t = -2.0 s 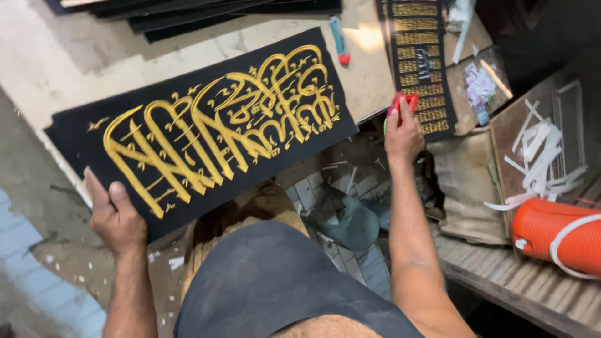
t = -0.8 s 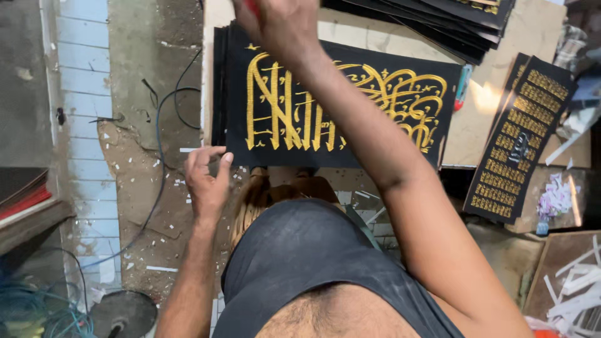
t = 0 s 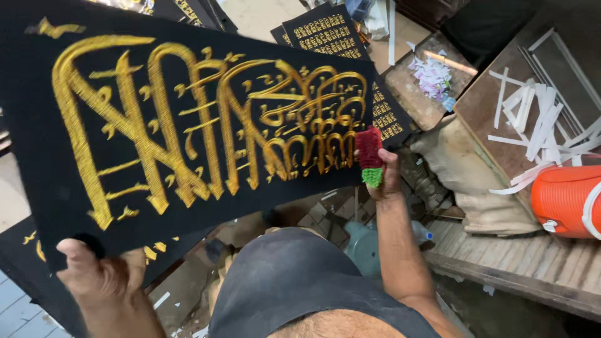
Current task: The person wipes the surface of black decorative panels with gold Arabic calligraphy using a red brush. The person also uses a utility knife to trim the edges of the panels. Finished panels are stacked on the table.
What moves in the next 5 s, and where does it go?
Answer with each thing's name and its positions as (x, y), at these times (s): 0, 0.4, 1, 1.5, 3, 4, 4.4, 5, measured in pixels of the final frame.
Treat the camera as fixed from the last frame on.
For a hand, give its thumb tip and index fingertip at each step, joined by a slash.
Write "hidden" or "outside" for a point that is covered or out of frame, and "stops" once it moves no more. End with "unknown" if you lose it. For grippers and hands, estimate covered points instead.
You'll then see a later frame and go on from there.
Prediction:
red brush with green-tipped bristles: (370, 154) (404, 152) (274, 120) outside (125, 151) outside outside (137, 213)
black panel with gold calligraphy: (221, 127) (357, 60) (347, 81) stops
black panel with gold calligraphy: (150, 255) (150, 255) (131, 203) (103, 213) (81, 210) (54, 242) (92, 213) (135, 200)
left hand: (70, 249)/(86, 197) (196, 170)/(165, 145) (35, 299)/outside (14, 310)/outside (0, 259)/outside outside (33, 325)/(31, 326) (60, 312)/(55, 313)
right hand: (387, 149)/(371, 141) (413, 153)/(403, 144) (268, 126)/(273, 118) (15, 297)/outside (126, 167)/(117, 150) outside (20, 299)/outside (156, 219)/(137, 208)

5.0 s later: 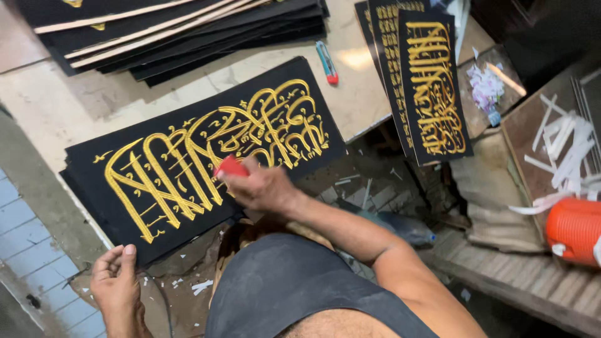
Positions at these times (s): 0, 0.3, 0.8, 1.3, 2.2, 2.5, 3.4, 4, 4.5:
red brush with green-tipped bristles: (231, 169) (386, 140) (400, 183) (394, 191) (159, 313) (152, 209) (45, 158) (395, 136) (353, 139)
black panel with gold calligraphy: (211, 158) (217, 162) (214, 121) (172, 35) (172, 35) (172, 35) hidden hidden hidden
black panel with gold calligraphy: hidden hidden (263, 188) (263, 188) (205, 164) (211, 162) (220, 148) (216, 162) (199, 176)
left hand: (129, 250)/(123, 251) (135, 255)/(129, 260) (103, 207)/(80, 194) (50, 144)/(2, 140) (132, 247)/(106, 229) (145, 270)/(121, 258) (138, 274)/(118, 264) (161, 269)/(145, 257) (141, 282)/(108, 274)
right hand: (245, 178)/(234, 164) (373, 145)/(379, 135) (392, 185)/(401, 175) (385, 190)/(395, 179) (180, 300)/(167, 310) (166, 221)/(138, 215) (58, 174)/(28, 163) (382, 140)/(391, 128) (345, 144)/(355, 127)

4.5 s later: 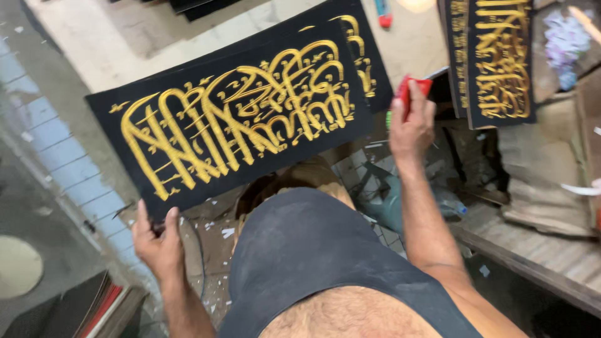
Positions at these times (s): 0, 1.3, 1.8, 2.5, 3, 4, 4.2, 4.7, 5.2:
red brush with green-tipped bristles: (409, 96) (415, 180) (498, 164) (589, 259) (542, 191) (367, 148) (265, 135) (330, 87) (228, 124)
black panel with gold calligraphy: (502, 54) (502, 54) (502, 54) (488, 9) outside hidden hidden hidden hidden
black panel with gold calligraphy: (235, 117) outside stops
black panel with gold calligraphy: (362, 52) (362, 52) (437, 24) outside (522, 47) outside stops
black panel with gold calligraphy: hidden hidden (189, 77) (189, 77) (189, 77) (260, 80) (261, 82) (256, 93) (256, 90)
left hand: (172, 212)/(144, 200) (234, 142)/(218, 151) (383, 64)/(368, 65) outside (484, 61)/(480, 43) (171, 138)/(135, 130) (159, 157)/(137, 147) (169, 151)/(156, 138) (173, 147)/(155, 131)
right hand: (398, 101)/(415, 81) (454, 154)/(437, 158) (537, 144)/(532, 151) outside outside (366, 141)/(376, 116) (261, 143)/(261, 102) (327, 95)/(335, 69) (239, 136)/(221, 121)

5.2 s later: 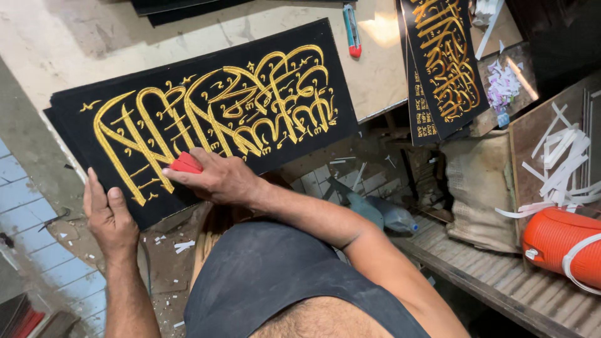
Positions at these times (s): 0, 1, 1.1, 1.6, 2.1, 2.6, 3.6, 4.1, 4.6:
red brush with green-tipped bristles: (186, 166) (358, 11) (299, 10) (164, 60) (131, 143) (97, 206) (286, 138) (403, 176) (400, 175)
black panel with gold calligraphy: (211, 120) (200, 149) (203, 142) (217, 128) (225, 154) (238, 174) (214, 137) (218, 113) outside
left hand: (116, 190)/(92, 172) (112, 201)/(94, 192) (115, 204)/(97, 200) (131, 246)/(116, 244) (138, 264)/(125, 260) (151, 279)/(143, 270) (133, 254)/(123, 250) (111, 213)/(101, 218) outside
right hand: (197, 178)/(179, 163) (342, 12)/(341, 2) (295, 37)/(293, 18) (171, 91)/(150, 88) (149, 161)/(132, 162) (129, 205)/(116, 210) (287, 154)/(279, 141) (395, 174)/(402, 167) (394, 176)/(401, 170)

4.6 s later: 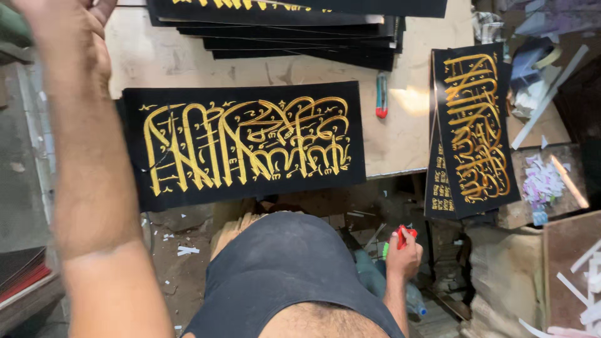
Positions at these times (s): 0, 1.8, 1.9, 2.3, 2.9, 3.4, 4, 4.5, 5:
red brush with green-tipped bristles: (402, 238) hidden hidden (186, 161) (199, 150) (394, 119) (393, 81) (203, 135) (136, 85)
black panel with gold calligraphy: (291, 5) outside stops
black panel with gold calligraphy: (244, 144) (200, 132) (207, 129) (228, 126) (233, 134) (236, 137) (235, 141) (240, 134) (227, 149)
left hand: outside (105, 182)/(109, 169) (107, 181)/(110, 168) (124, 173)/(125, 162) (128, 149)/(117, 138) (130, 145)/(121, 138) (134, 148)/(130, 142) (130, 178)/(117, 172) (116, 210)/(110, 200)
right hand: (396, 237)/(406, 233) (119, 60)/(123, 62) unknown

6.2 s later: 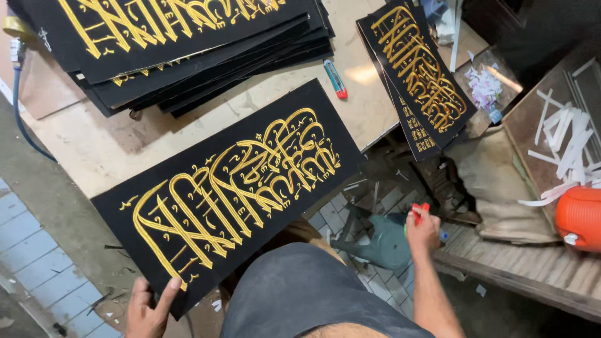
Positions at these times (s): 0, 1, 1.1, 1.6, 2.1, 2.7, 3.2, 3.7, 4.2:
red brush with green-tipped bristles: (418, 213) (417, 243) (417, 220) (329, 137) (333, 134) (321, 131) (197, 226) (313, 142) (394, 124)
black panel with gold calligraphy: (235, 192) outside outside outside outside outside hidden hidden hidden
black panel with gold calligraphy: hidden (231, 165) (224, 165) (229, 165) (228, 168) (217, 165) (231, 168) (236, 163) (245, 157)
left hand: (175, 281)/(165, 274) (149, 200)/(107, 203) (155, 220)/(111, 226) (144, 236)/(109, 234) (147, 240)/(120, 234) (138, 236)/(123, 228) (152, 225)/(146, 213) (163, 225)/(155, 214) (170, 218)/(160, 205)
right hand: (411, 215)/(417, 208) (412, 234)/(425, 228) (413, 215)/(431, 208) (332, 134)/(324, 130) (332, 131)/(329, 128) (321, 124)/(319, 123) (208, 236)/(190, 219) (309, 160)/(310, 142) (376, 125)/(381, 113)

